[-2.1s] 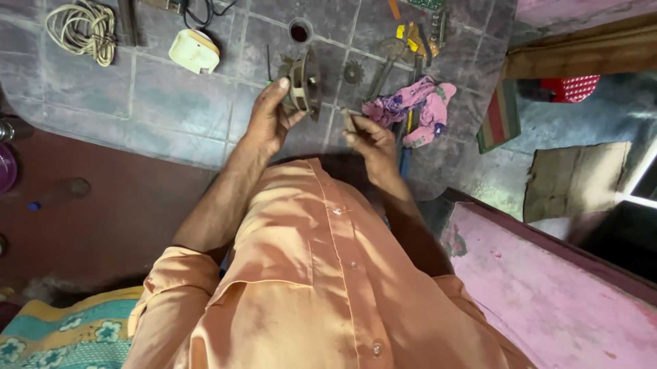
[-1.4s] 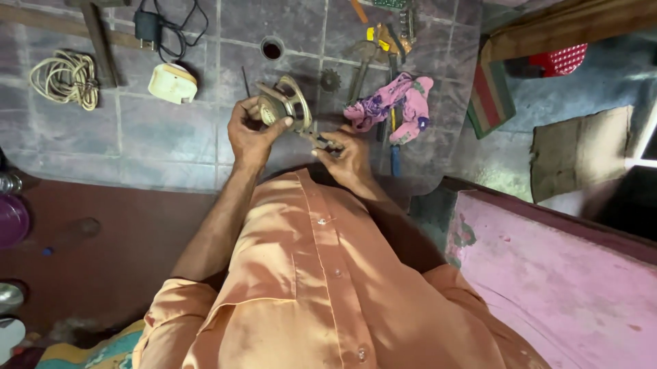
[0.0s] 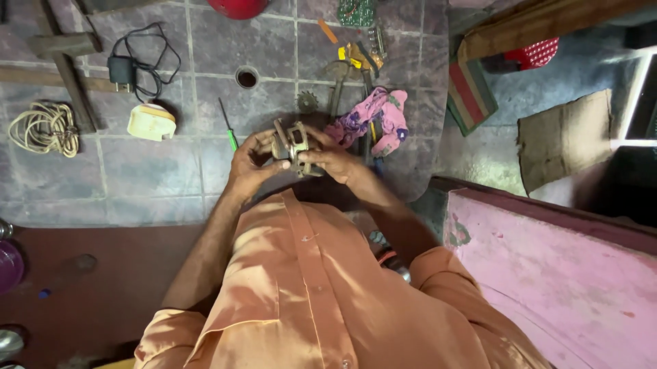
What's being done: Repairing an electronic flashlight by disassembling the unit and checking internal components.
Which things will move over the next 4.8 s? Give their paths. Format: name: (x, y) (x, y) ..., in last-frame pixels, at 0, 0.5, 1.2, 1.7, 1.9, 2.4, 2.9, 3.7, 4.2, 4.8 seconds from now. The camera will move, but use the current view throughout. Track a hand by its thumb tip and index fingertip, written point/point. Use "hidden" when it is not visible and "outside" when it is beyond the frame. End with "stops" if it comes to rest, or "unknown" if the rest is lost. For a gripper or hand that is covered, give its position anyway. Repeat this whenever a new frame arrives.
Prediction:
round metal motor housing: (293, 148) outside outside outside stops
small dark toothed gear: (307, 101) (307, 101) (307, 101) (304, 98) (309, 104) (324, 15) outside stops
four-button metal switch assembly: (377, 42) (377, 42) (377, 42) (377, 42) (377, 42) (377, 42) (377, 42) (372, 38) (369, 36) (365, 32)
small yellow plastic piece: (348, 57) (348, 57) (348, 57) (348, 57) (348, 57) hidden hidden (358, 52) (302, 34) (302, 34)
small tan circuit board: (362, 55) (362, 55) (362, 55) (362, 55) (362, 55) (362, 55) (362, 55) (374, 33) outside outside
flat dark gray strip: (368, 57) (368, 57) (368, 57) (368, 57) (368, 57) hidden hidden (378, 18) outside outside
left hand: (287, 166)/(276, 131) (282, 186)/(260, 149) (281, 181)/(263, 148) (286, 184)/(268, 151) (286, 185)/(269, 154) (285, 183)/(266, 153) (282, 179)/(265, 147) (282, 189)/(269, 152) (285, 185)/(269, 150) (279, 189)/(264, 154)
right hand: (302, 158)/(296, 126) outside outside (305, 111)/(299, 88) (308, 111)/(311, 93) (330, 18)/(327, 17) (332, 14)/(344, 0) (379, 39)/(406, 16) (382, 47)/(383, 35) (333, 76)/(333, 56)

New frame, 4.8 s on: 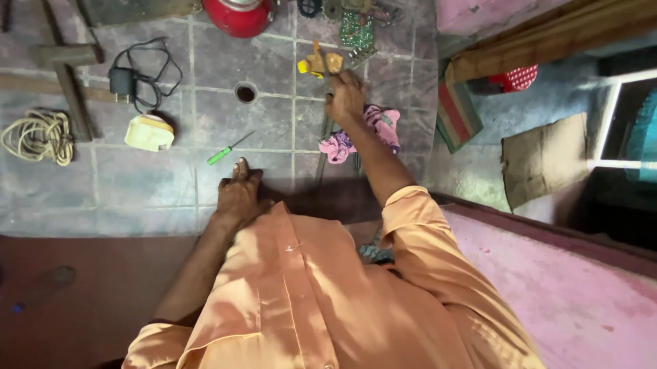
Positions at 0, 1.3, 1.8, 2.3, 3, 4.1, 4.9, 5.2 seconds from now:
four-button metal switch assembly: (361, 57) (370, 62) (322, 101) (296, 158) (298, 183) (295, 188) (284, 193) (286, 188)
left hand: (272, 206)/(258, 170) (267, 206)/(256, 170) (266, 172)/(260, 150) (284, 168)/(279, 139) (284, 202)/(275, 176) (285, 210)/(265, 180) (286, 216)/(263, 180) (291, 211)/(270, 178)
right hand: (329, 97)/(330, 79) (359, 87)/(365, 70) (344, 106)/(345, 95) (324, 174)/(331, 128) (318, 176)/(327, 161) (329, 184)/(332, 160) (305, 203)/(316, 170) (308, 205)/(316, 162)

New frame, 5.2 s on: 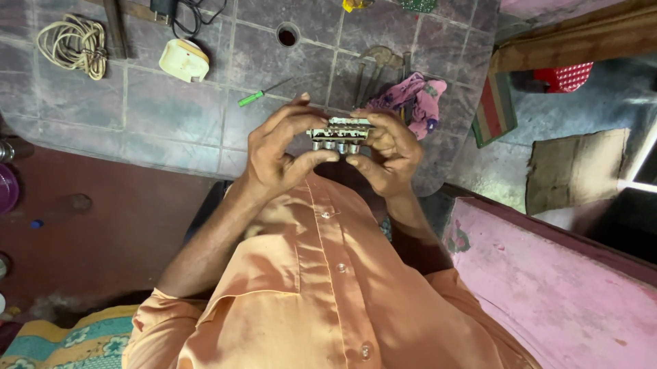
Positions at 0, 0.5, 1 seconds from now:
left hand: (336, 162)/(322, 123) (345, 170)/(334, 129) (341, 161)/(331, 126)
right hand: (354, 159)/(370, 115) (350, 157)/(380, 127) (351, 153)/(378, 125)

